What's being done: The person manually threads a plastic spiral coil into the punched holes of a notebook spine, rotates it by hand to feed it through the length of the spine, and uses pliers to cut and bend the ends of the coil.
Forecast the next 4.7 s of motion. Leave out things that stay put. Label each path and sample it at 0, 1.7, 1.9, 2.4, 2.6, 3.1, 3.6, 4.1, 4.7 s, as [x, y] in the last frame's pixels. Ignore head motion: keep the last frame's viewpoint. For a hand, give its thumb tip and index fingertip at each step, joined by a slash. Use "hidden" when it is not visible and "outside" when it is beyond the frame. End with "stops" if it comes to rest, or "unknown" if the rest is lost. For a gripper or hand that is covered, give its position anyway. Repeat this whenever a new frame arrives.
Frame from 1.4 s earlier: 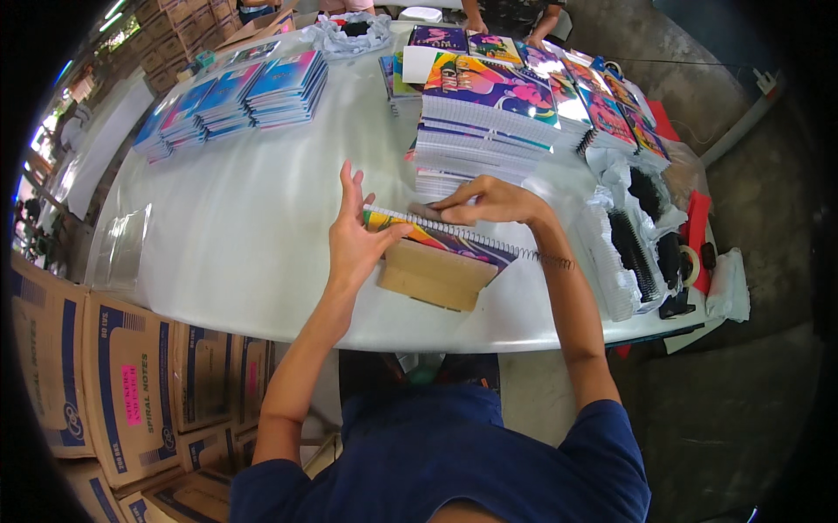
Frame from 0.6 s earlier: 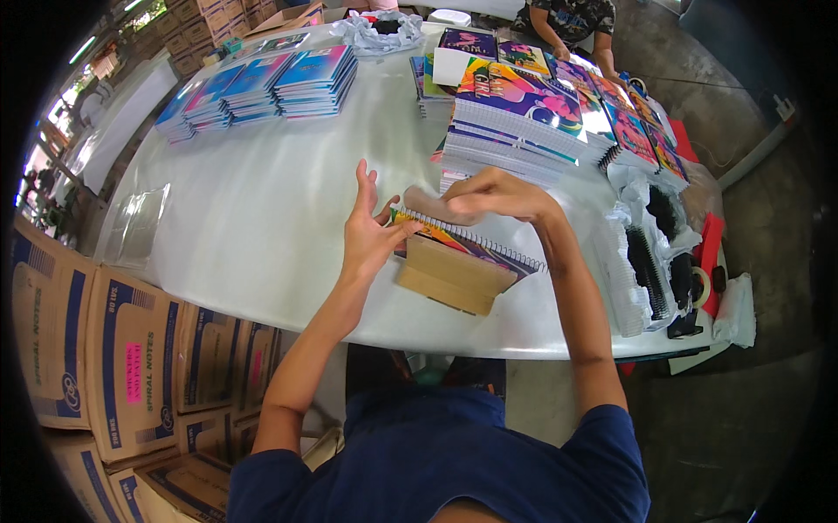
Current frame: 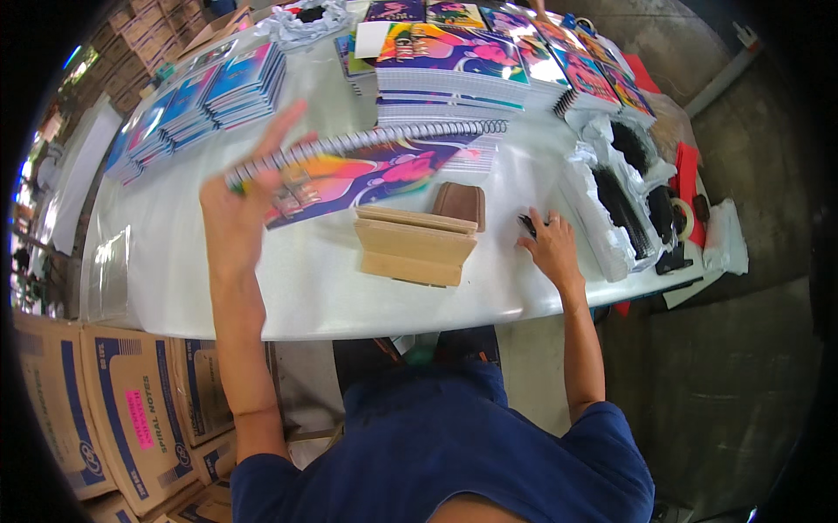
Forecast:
Glam Girl notebook: [360, 177] [310, 201] [239, 198] [257, 227] stops
Glam Girl notebook: [452, 50] [452, 50] [452, 50] [455, 46] [459, 48] [454, 147] [427, 224] [420, 221] [420, 221]
black spiral coil: [367, 137] [290, 173] [268, 183] [278, 197] [282, 203] [292, 217] stops
blue-handled pliers: [528, 225] [539, 218] [567, 228] stops
left hand: [314, 178]/[325, 132] [288, 208]/[268, 169] [266, 241]/[262, 201] [330, 191]/[321, 142] [350, 161]/[334, 110] [354, 137]/[363, 117] [391, 238]/[351, 174] [320, 221]/[277, 183] [356, 182]/[320, 128]
right hand: [519, 233]/[529, 205] [537, 204]/[541, 199] [529, 73]/[539, 93] [501, 65]/[523, 72] [509, 63]/[525, 69] [507, 182]/[518, 165] [449, 262]/[476, 215] [587, 186]/[592, 181] [611, 160]/[608, 159]

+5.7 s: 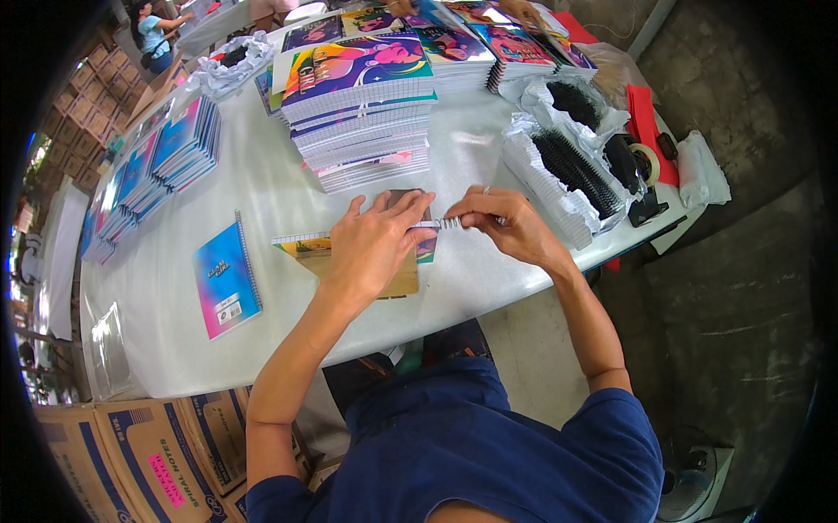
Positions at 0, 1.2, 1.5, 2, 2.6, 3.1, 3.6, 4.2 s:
Glam Girl notebook: [321, 246] [317, 248] [312, 248] [385, 244] [383, 240] [376, 242] [360, 239] [367, 234]
black spiral coil: [452, 224] [471, 228] [467, 228] [455, 230] [439, 218] [418, 230] [391, 228] [364, 227]
brown rubber pad: [409, 200] [447, 213] [421, 220] [403, 216] [409, 196] [369, 213] [340, 222] [330, 209]
left hand: [429, 237]/[430, 193] [423, 243]/[412, 163] [415, 248]/[404, 162] [397, 245]/[380, 161] [382, 244]/[353, 162] [360, 246]/[326, 166] [329, 248]/[266, 178] [307, 242]/[254, 197]
right hand: [462, 229]/[450, 219] [458, 213]/[440, 205] [452, 219]/[432, 212] [441, 213]/[422, 205] [418, 203]/[399, 203] [382, 209]/[373, 208] [360, 213]/[353, 207] [341, 201]/[328, 205]

